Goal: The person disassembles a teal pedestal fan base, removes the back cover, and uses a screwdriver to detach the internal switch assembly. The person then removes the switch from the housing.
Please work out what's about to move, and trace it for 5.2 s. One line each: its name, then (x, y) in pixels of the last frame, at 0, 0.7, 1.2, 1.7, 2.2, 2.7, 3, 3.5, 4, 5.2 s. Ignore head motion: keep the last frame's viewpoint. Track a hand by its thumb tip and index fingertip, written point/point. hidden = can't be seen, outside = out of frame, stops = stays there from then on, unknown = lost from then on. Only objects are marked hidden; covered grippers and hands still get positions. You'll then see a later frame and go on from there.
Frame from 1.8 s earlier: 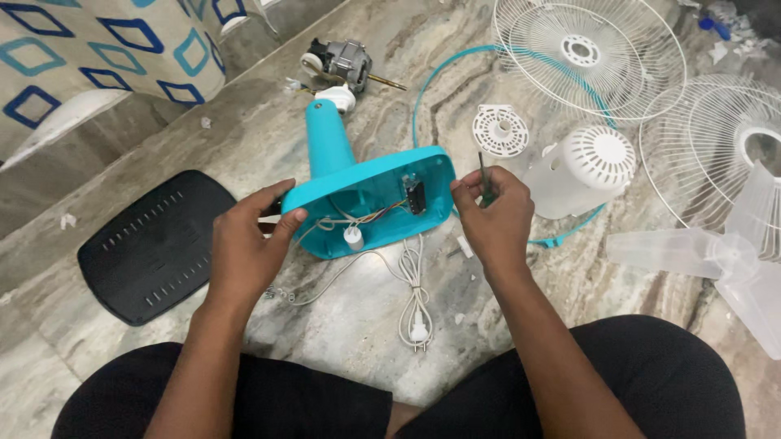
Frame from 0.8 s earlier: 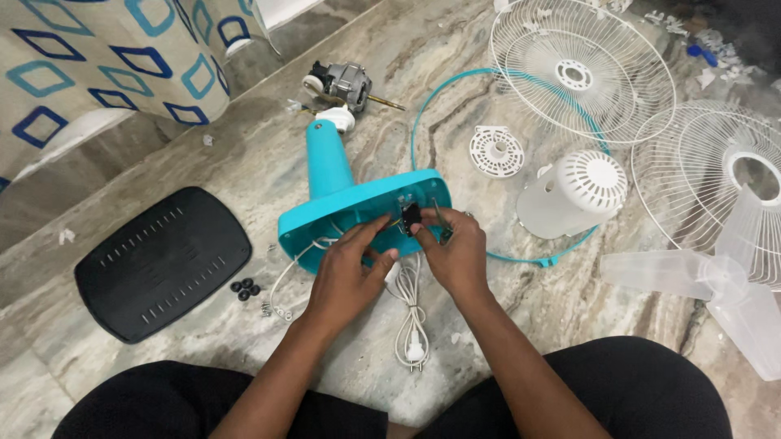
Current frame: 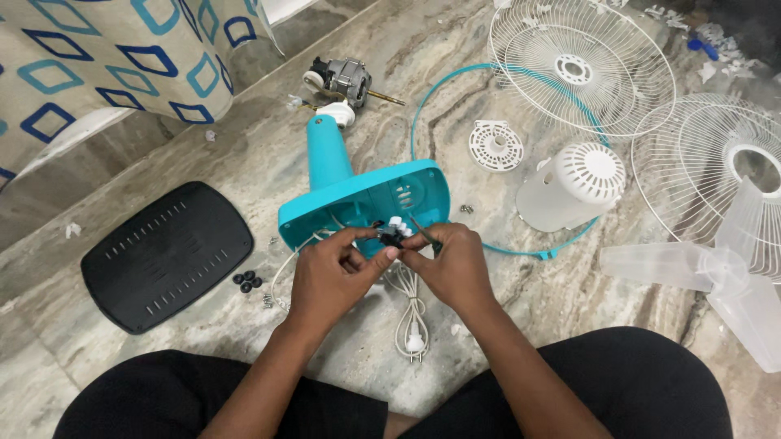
black switch assembly with white buttons: (392, 234) (377, 280) (353, 304) (361, 301) (361, 302) (368, 306) (374, 301) (364, 303) (366, 302) (379, 306)
green-handled screwdriver: (428, 238) (437, 249) (442, 272) (435, 258) (406, 291) (400, 284) (399, 286) (403, 274) (403, 273) (384, 285)
left hand: (395, 256)/(375, 239) (359, 285)/(359, 262) (335, 309)/(341, 289) (342, 310)/(330, 277) (344, 324)/(344, 294) (355, 334)/(344, 300) (360, 319)/(346, 293) (331, 305)/(331, 287) (341, 308)/(341, 294) (256, 302)/(253, 290)
right hand: (402, 256)/(408, 245) (411, 268)/(417, 262) (430, 292)/(434, 279) (430, 280)/(434, 269) (409, 322)/(423, 287) (391, 306)/(392, 271) (385, 322)/(391, 290) (404, 295)/(401, 288) (402, 294)/(401, 289) (389, 315)/(385, 284)

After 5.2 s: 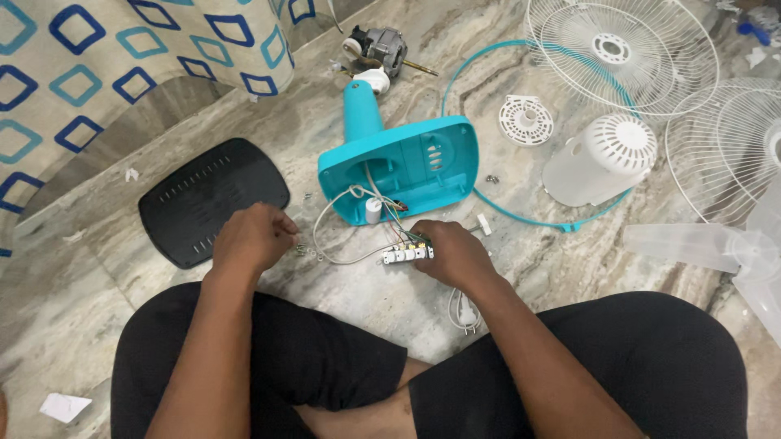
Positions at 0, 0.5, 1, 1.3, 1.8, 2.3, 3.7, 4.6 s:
teal fan base: (394, 162) (394, 162) (394, 162) (394, 162) (394, 162) (394, 162) (393, 160) (393, 108)
black switch assembly with white buttons: (408, 254) (402, 254) (404, 254) (405, 252) (415, 231) (409, 219) (437, 183) (447, 130)
green-handled screwdriver: (414, 237) (416, 234) (423, 230) (424, 236) (440, 218) (435, 211) (453, 189) (482, 155)
left hand: (296, 242)/(293, 232) (287, 235)/(288, 230) (358, 233)/(348, 230) (384, 264)/(383, 242) (397, 247)/(393, 224) (392, 218)/(387, 214) (332, 193)/(324, 186) (309, 130)/(309, 150)
right hand: (417, 264)/(415, 236) (420, 263)/(417, 234) (429, 263)/(425, 245) (427, 265)/(425, 248) (428, 229)/(429, 219) (408, 249)/(424, 214) (436, 202)/(445, 170) (448, 155)/(458, 130)

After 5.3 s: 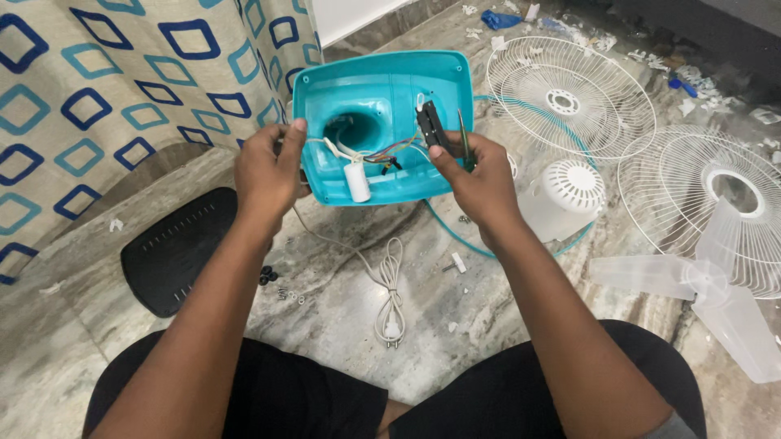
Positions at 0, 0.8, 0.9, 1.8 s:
teal fan base: (382, 128) (372, 214) (368, 222) (374, 217)
black switch assembly with white buttons: (430, 126) (413, 228) stops
green-handled screwdriver: (466, 146) (439, 233) (437, 237) (444, 239)
left hand: (303, 121)/(302, 141) (314, 241)/(309, 241) (312, 246)/(306, 248) (410, 238)/(402, 218)
right hand: (430, 151)/(432, 141) (413, 246)/(420, 217) (411, 257)/(419, 226) (408, 250)/(417, 228)

